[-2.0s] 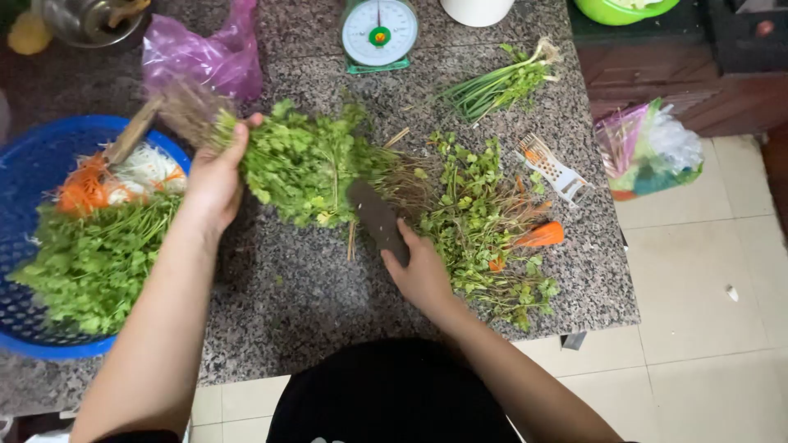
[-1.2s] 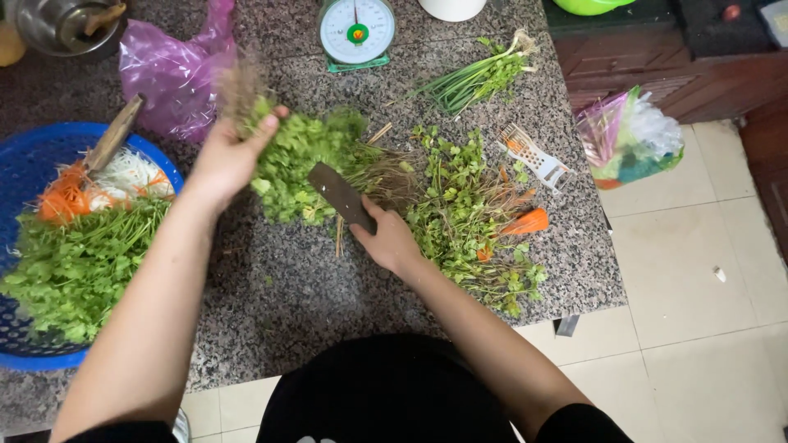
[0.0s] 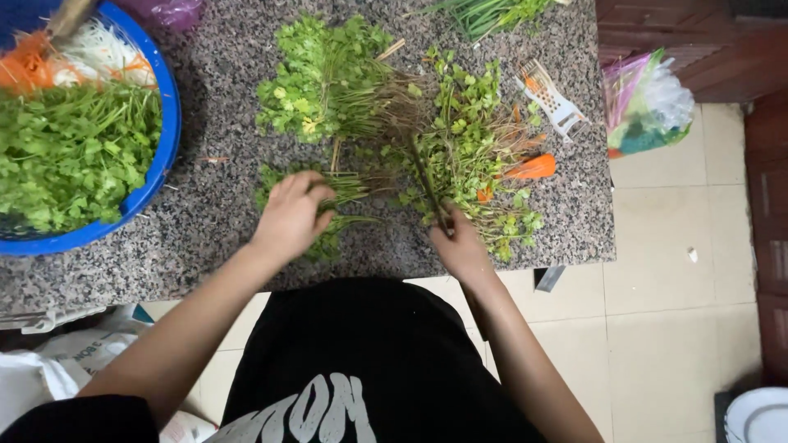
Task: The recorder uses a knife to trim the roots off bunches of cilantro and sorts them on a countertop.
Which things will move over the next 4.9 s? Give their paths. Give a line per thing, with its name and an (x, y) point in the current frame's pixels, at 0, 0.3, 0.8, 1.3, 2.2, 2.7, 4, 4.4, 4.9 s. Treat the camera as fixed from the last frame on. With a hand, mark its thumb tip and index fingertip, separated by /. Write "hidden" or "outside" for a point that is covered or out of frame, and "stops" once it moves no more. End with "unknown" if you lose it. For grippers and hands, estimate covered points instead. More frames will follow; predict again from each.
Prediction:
large knife with wooden handle: (430, 191) (407, 191) (380, 203) (374, 199) (371, 189) (361, 193) (455, 221) stops
thick bunch of cilantro: (323, 197) (324, 198) (342, 200) (342, 200) (363, 222) (332, 224) (380, 178) (433, 185) (456, 171)
left hand: (330, 219)/(330, 195) (335, 220)/(325, 166) (356, 211)/(324, 167) (330, 209)/(328, 181) (364, 228)/(354, 217) (334, 212)/(330, 219) (400, 159)/(418, 184) (452, 146)/(461, 189) (456, 205)/(451, 207)
right hand: (435, 226)/(442, 204) (421, 235)/(420, 218) (406, 242)/(411, 231) (404, 240)/(412, 235) (399, 233)/(402, 217) (384, 237)/(392, 220) (474, 152)/(438, 150) (476, 142)/(468, 134) (507, 135)/(511, 137)

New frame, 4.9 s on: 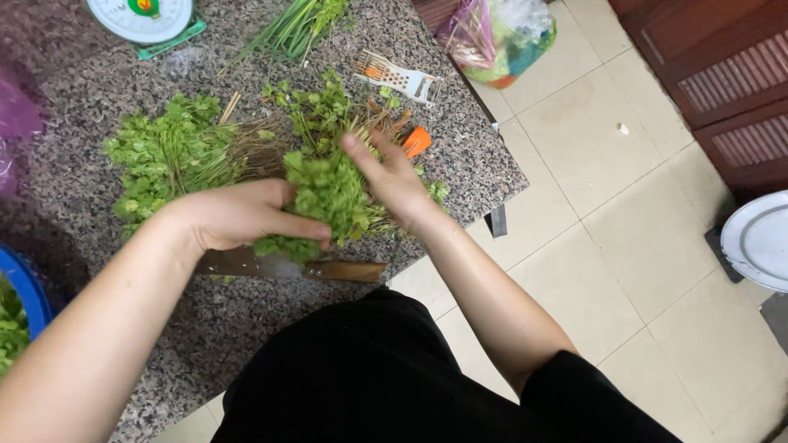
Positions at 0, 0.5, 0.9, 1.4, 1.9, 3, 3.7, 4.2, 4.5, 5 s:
thick bunch of cilantro: (323, 197) (321, 194) (299, 186) (295, 187) (297, 189) (271, 181) (259, 175) (238, 159) (241, 164) (283, 170)
left hand: (324, 234)/(331, 234) (309, 216)/(274, 198) (277, 196)/(272, 206) (284, 216)/(300, 214) (273, 216)/(289, 211) (273, 220)/(296, 199) (259, 225)/(277, 211) (252, 201)/(270, 186) (253, 208)/(270, 191) (261, 221)/(247, 168)
right hand: (352, 140)/(371, 133) (398, 163)/(390, 164) (401, 165)/(394, 157) (313, 204)/(340, 168) (367, 167)/(372, 167) (326, 189)/(333, 160) (388, 131)/(390, 126) (389, 143)/(385, 132) (388, 159)/(390, 138) (319, 185)/(320, 173)

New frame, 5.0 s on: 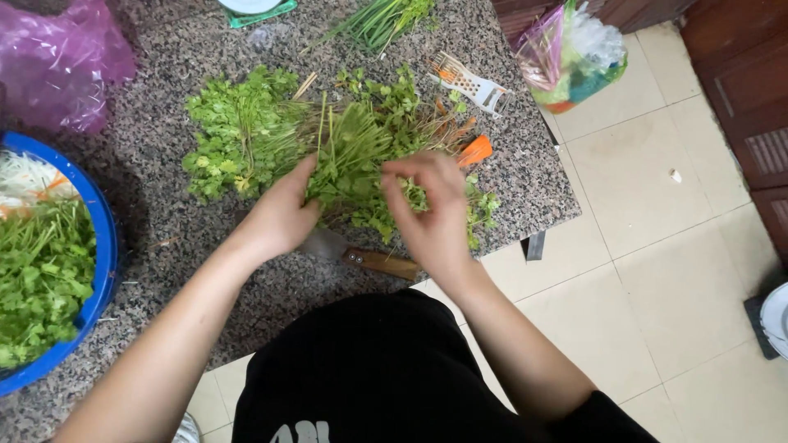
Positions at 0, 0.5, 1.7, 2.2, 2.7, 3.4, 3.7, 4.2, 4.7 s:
thick bunch of cilantro: (345, 160) (344, 158) (319, 182) (110, 189) outside (55, 229) (55, 229) hidden hidden
left hand: (314, 203)/(312, 151) (319, 205)/(315, 152) (294, 228)/(301, 178) (125, 239)/(119, 209) outside (88, 257)/(37, 217) (70, 250)/(31, 205) (300, 231)/(307, 222) (312, 230)/(318, 225)
right hand: (385, 181)/(389, 170) (390, 181)/(394, 176) (426, 168)/(435, 155) (394, 184)/(395, 176) (365, 184)/(365, 176) (370, 192)/(371, 185) (407, 186)/(407, 181) (400, 260)/(403, 256) (429, 242)/(430, 236)

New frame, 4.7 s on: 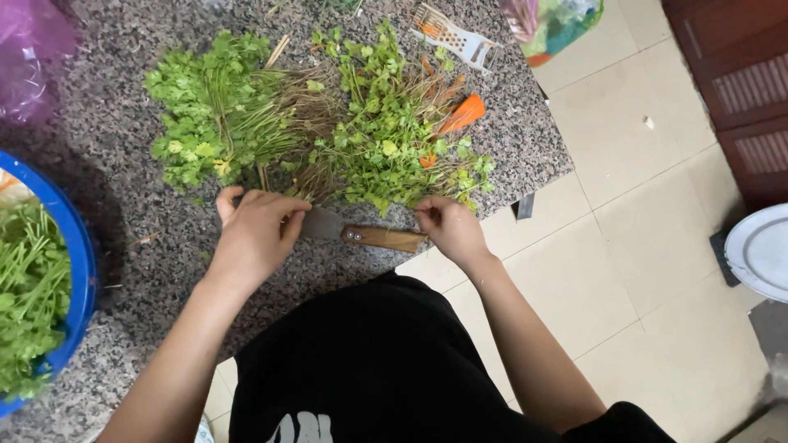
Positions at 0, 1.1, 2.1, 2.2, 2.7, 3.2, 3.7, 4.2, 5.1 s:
loose cilantro stems: hidden hidden (345, 153) (337, 153) (316, 196) (346, 209) (342, 160) (339, 108) (255, 204)
left hand: (298, 218)/(304, 211) (367, 105)/(360, 112) (352, 152)/(355, 148) (343, 157)/(348, 148) (320, 205)/(318, 169) (361, 177)/(368, 170) (375, 136)/(370, 138) (361, 106)/(353, 108) (236, 195)/(222, 185)
right hand: (421, 217)/(421, 211) (464, 219)/(463, 212) (426, 191)/(425, 186) (433, 171)/(432, 168) (422, 126)/(424, 119) (440, 157)/(439, 148) (453, 185)/(443, 176) (443, 183)/(437, 171) (322, 206)/(314, 197)

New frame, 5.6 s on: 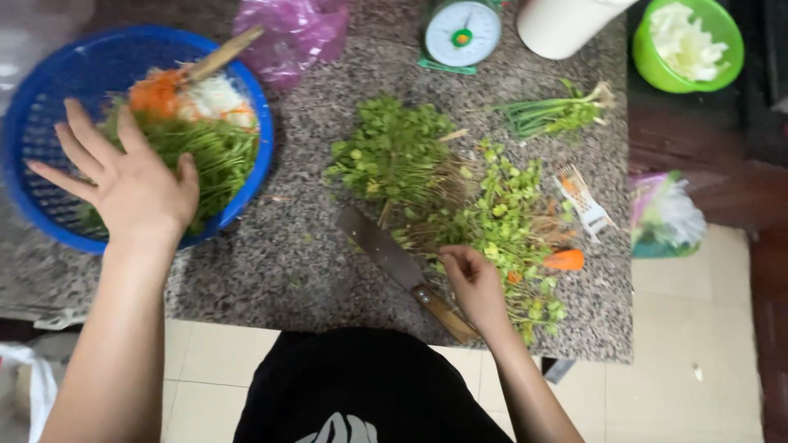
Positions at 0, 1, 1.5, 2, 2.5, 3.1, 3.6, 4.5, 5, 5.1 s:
large knife with wooden handle: (406, 273) (402, 262) (476, 246) (502, 229) (550, 225) (531, 230) (531, 241) (538, 235) (549, 229) (553, 232)
thin bunch of cilantro: hidden (410, 119) (389, 91) (442, 252) (480, 240) (473, 244) (482, 246) (479, 246) (480, 251) (486, 252)
left hand: (187, 161)/(117, 113) (389, 127)/(400, 124) (405, 39)/(416, 45) (472, 235)/(465, 248) (474, 244)/(472, 254) (479, 222)/(487, 236) (425, 198)/(420, 208) (462, 253)/(458, 264) (467, 265)/(457, 263) (472, 269)/(461, 271)
right hand: (448, 261)/(444, 255) (422, 303)/(428, 279) (483, 291)/(484, 260) (527, 244)/(472, 255) (576, 246)/(514, 223) (555, 246)/(500, 232) (555, 250)/(496, 239) (564, 252)/(504, 231) (571, 249)/(516, 233) (577, 248)/(518, 232)

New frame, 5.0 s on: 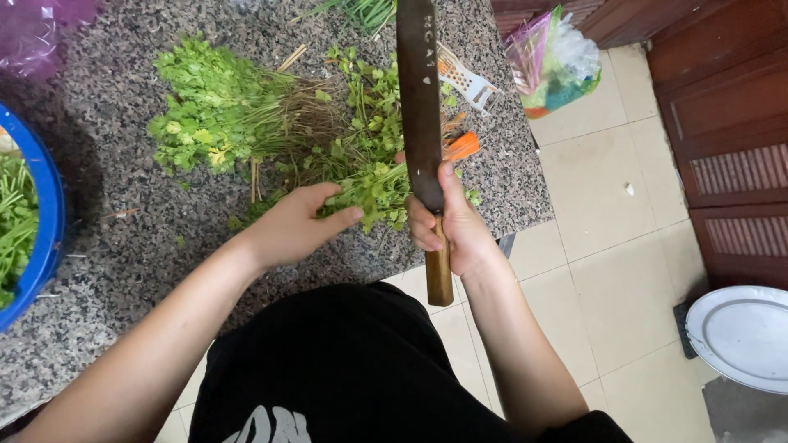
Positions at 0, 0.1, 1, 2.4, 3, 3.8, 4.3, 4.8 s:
large knife with wooden handle: (426, 148) (428, 150) (446, 157) (458, 154) (466, 146) (483, 159) (424, 175) (377, 177)
thin bunch of cilantro: (369, 194) (373, 194) (356, 209) outside hidden hidden hidden hidden
small cilantro sprig: hidden hidden (262, 227) (262, 227) (262, 227) (280, 215) (290, 204) (323, 219)
left hand: (361, 214)/(356, 214) (364, 217)/(360, 221) (337, 214)/(338, 221) outside (225, 210)/(229, 196) (272, 230)/(258, 212) (284, 210)/(289, 220) (320, 204)/(340, 205)
right hand: (452, 161)/(400, 161) (458, 158)/(399, 161) (461, 146)/(421, 153) (466, 143)/(450, 166) (480, 134)/(450, 156) (497, 156)/(460, 171) (449, 177)/(397, 185) (402, 167)/(347, 178)

